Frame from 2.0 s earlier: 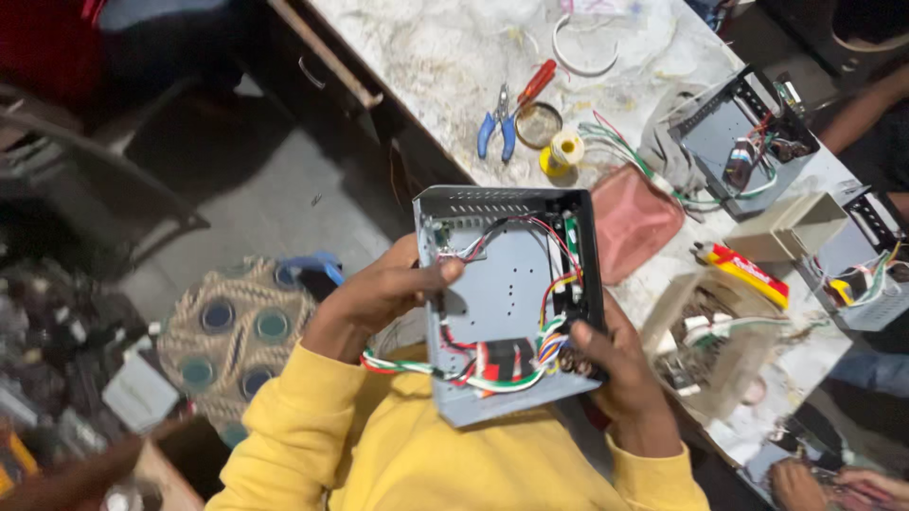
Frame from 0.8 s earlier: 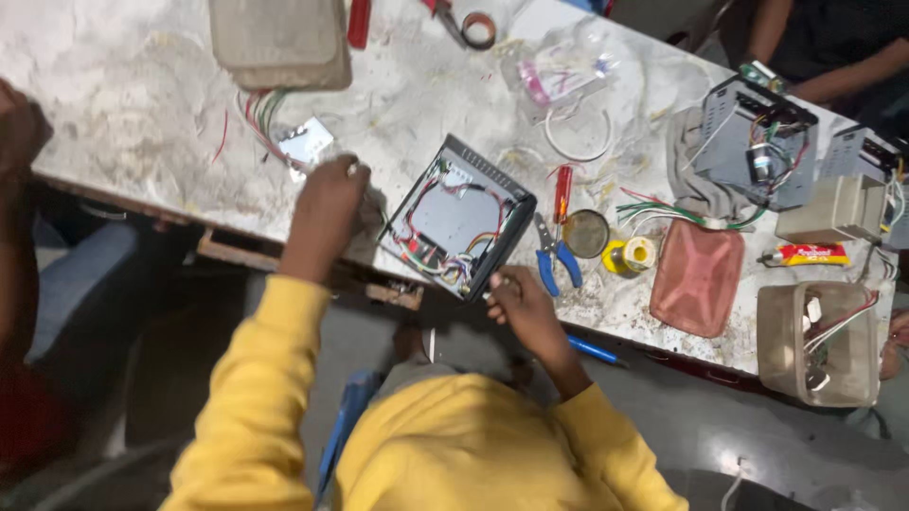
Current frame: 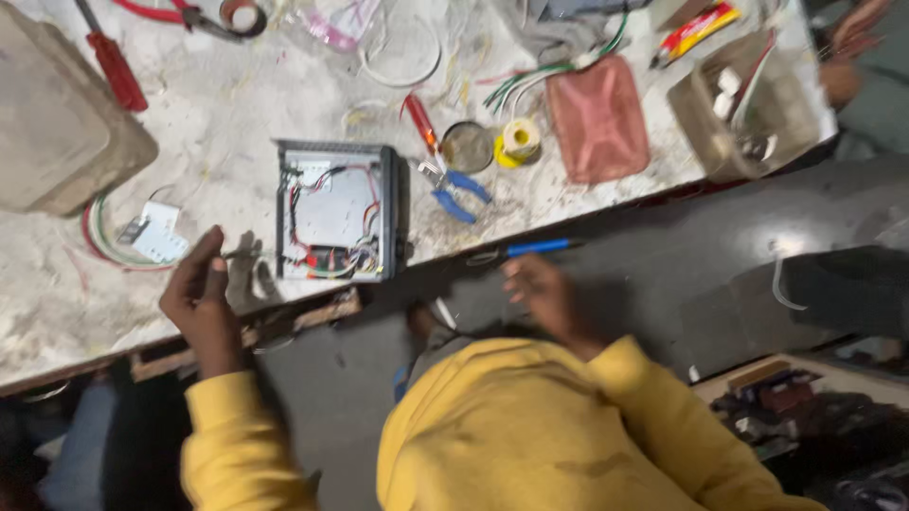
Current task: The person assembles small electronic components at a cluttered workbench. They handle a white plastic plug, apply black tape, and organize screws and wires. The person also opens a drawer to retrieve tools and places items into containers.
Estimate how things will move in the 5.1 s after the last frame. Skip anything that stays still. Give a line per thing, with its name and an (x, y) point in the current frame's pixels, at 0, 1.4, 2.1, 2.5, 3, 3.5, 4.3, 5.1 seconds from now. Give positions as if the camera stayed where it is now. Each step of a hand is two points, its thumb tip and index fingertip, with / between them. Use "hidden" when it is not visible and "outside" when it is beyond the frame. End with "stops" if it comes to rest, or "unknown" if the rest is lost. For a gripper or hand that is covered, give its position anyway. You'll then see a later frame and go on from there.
translucent plastic tub of screws: (746, 106) (688, 149) (681, 149) (703, 134) (723, 126) stops
white two-pin plug: hidden (672, 175) hidden hidden (695, 144) (660, 177) (666, 127) (684, 131)
white plastic charger plug: hidden (657, 152) (657, 152) (657, 152) (657, 152) (657, 152) hidden (692, 126)
white plastic plug cover: hidden (709, 114) hidden hidden (721, 132) (714, 109) hidden (726, 119)
left hand: (224, 259)/(218, 239) (656, 188)/(641, 141) (653, 188)/(656, 158) (677, 168)/(680, 142) (700, 159)/(680, 131) (667, 169)/(662, 154) (675, 112)/(668, 109) (712, 122)/(698, 119)
right hand: (512, 270)/(508, 270) (745, 197)/(723, 180) (671, 162)/(652, 136) (712, 126)/(713, 109) (744, 137)/(742, 116) (696, 203)/(679, 177) (702, 149)/(690, 115) (722, 100)/(714, 96)

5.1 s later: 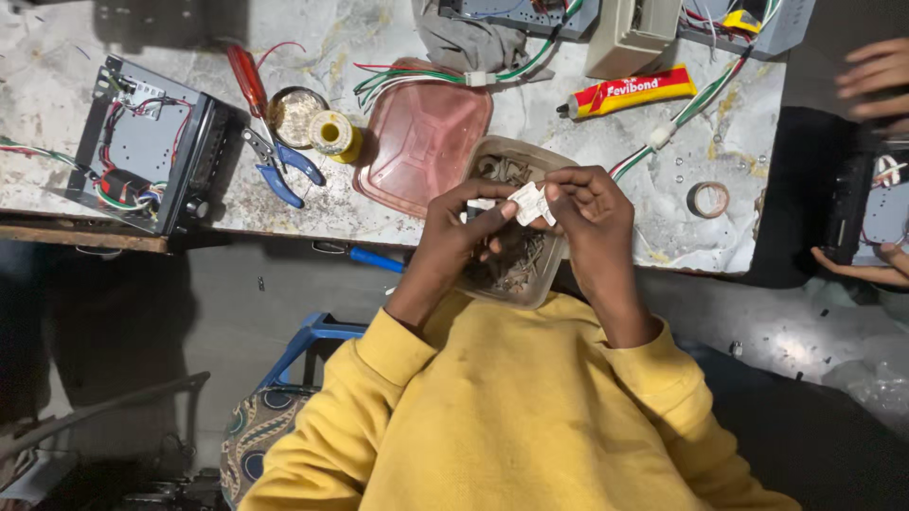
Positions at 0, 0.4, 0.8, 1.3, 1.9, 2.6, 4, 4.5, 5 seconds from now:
white two-pin plug: (480, 206) (477, 221) (418, 127) (413, 144) stops
white plastic charger plug: (527, 202) (495, 209) (424, 122) (447, 96) stops
white plastic plug cover: (545, 210) (507, 240) hidden hidden (445, 135) stops
left hand: (513, 209)/(515, 197) (514, 216)/(508, 204) (428, 123)/(418, 109) (470, 151)/(461, 130) (472, 153)/(479, 130) (476, 177)/(484, 136) (477, 148)/(476, 137) (468, 157)/(466, 145) (502, 226)/(514, 193)
right hand: (551, 188)/(551, 178) (517, 214)/(524, 204) (528, 193)/(527, 174) (516, 216)/(502, 165) (496, 209)/(484, 184) (528, 240)/(522, 213) (515, 282)/(488, 244) (543, 213)/(542, 198) (555, 235)/(545, 193)

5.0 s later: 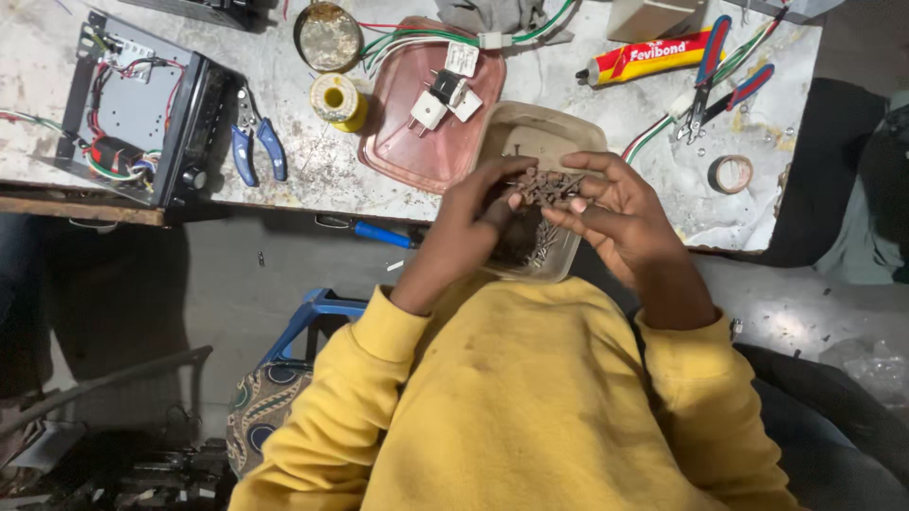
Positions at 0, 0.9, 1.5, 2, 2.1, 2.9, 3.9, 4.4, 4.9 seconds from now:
translucent plastic tub of screws: (534, 190) (534, 190) (536, 192) (537, 208) stops
white plastic charger plug: (462, 58) (462, 58) (462, 58) (462, 58) (451, 66) (467, 71) (531, 111) (606, 170) (611, 174)
left hand: (518, 197)/(532, 161) (496, 222)/(498, 149) (466, 242)/(453, 212) (438, 123)/(423, 89) (429, 130)/(410, 95) (436, 96)/(426, 43) (488, 148)/(500, 84) (553, 211)/(578, 129) (559, 212)/(589, 131)
right hand: (574, 206)/(564, 162) (587, 191)/(576, 150) (504, 245)/(473, 205) (474, 91)/(480, 72) (456, 97)/(453, 62) (474, 121)/(489, 94) (564, 133)/(574, 92) (635, 198)/(676, 153) (632, 211)/(676, 168)

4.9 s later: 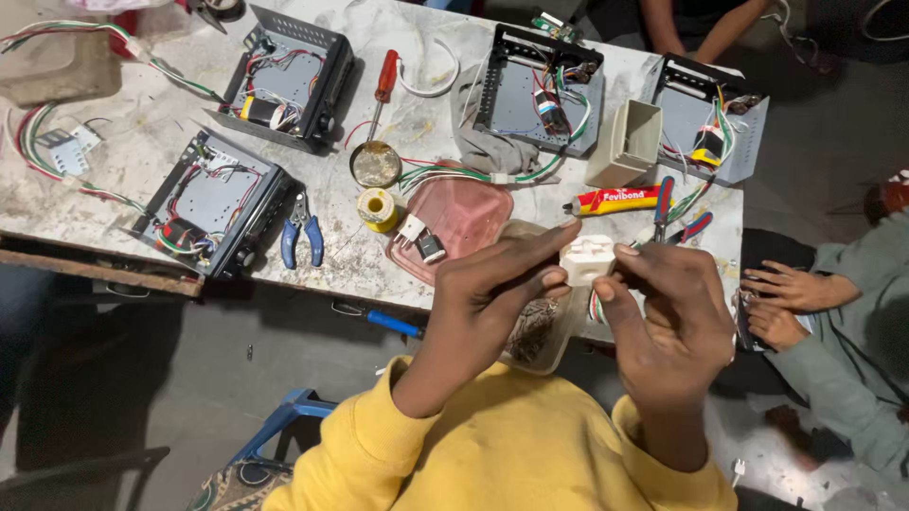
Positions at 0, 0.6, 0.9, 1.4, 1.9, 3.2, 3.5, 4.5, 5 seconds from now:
white plastic charger plug: (588, 258) (590, 269) (580, 273) (548, 281) (549, 233) (556, 175) (566, 163) (584, 149) (571, 162)
roll of black tape: (691, 292) (691, 292) (691, 292) (663, 278) (626, 260) (570, 300) (563, 294) (585, 285) (564, 300)
left hand: (553, 277)/(572, 223) (560, 292)/(576, 252) (562, 297)/(564, 264) (545, 286)/(554, 264) (546, 240)/(555, 217) (548, 193)/(540, 160) (558, 180)/(552, 146) (567, 153)/(565, 123) (564, 178)/(557, 148)
right hand: (604, 285)/(630, 254) (609, 286)/(620, 251) (593, 299)/(609, 261) (648, 275)/(639, 259) (628, 284)/(633, 282) (580, 343)/(590, 314) (573, 333)/(631, 295) (618, 321)/(675, 335) (611, 349)/(689, 324)

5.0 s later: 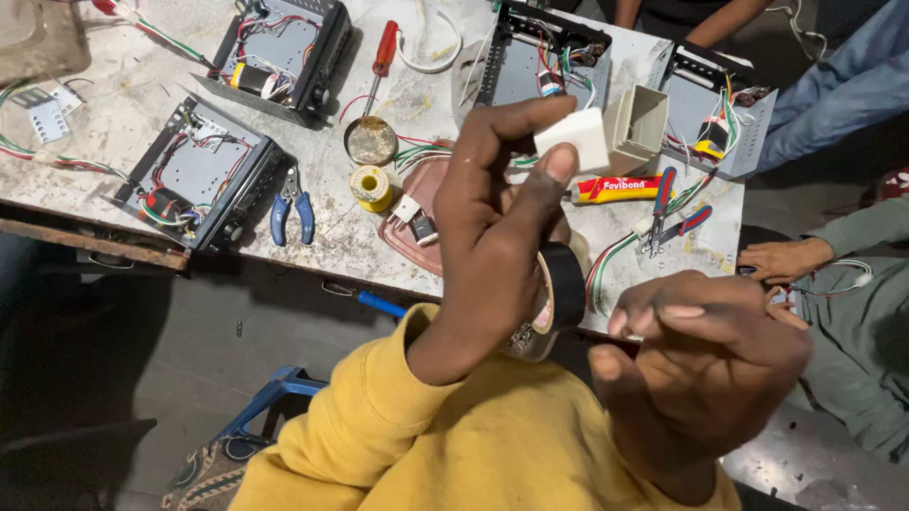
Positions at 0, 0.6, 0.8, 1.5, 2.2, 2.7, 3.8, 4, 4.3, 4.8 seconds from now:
white plastic charger plug: (574, 143) (598, 167) (579, 144) (557, 151) (523, 159) (605, 327) (740, 504) outside outside outside
roll of black tape: (558, 288) (589, 255) (575, 300) (562, 275) (547, 278) hidden (718, 424) outside outside outside
left hand: (566, 160)/(559, 127) (584, 162)/(584, 141) (563, 145)/(570, 124) (541, 146)/(550, 135) (505, 161)/(515, 144) (573, 330)/(572, 304) outside/(746, 494) outside outside outside
right hand: (605, 341)/(687, 318) (578, 297)/(602, 283) (590, 309)/(599, 310) (562, 325)/(566, 301) (574, 320)/(592, 283) (595, 351)/(659, 345) (674, 482)/outside outside outside outside

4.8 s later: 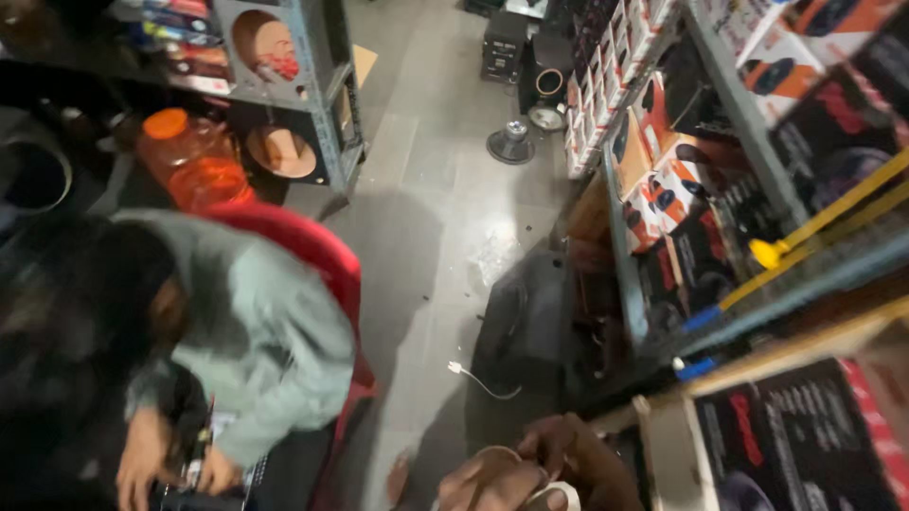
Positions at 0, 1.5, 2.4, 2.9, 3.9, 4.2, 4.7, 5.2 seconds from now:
white plastic charger plug: (560, 497) outside outside outside outside outside outside outside
roll of black tape: (497, 460) hidden outside outside outside outside outside outside
left hand: (560, 485)/(534, 470) outside outside outside outside outside outside outside
right hand: (555, 478)/(548, 465) outside outside outside outside outside outside outside

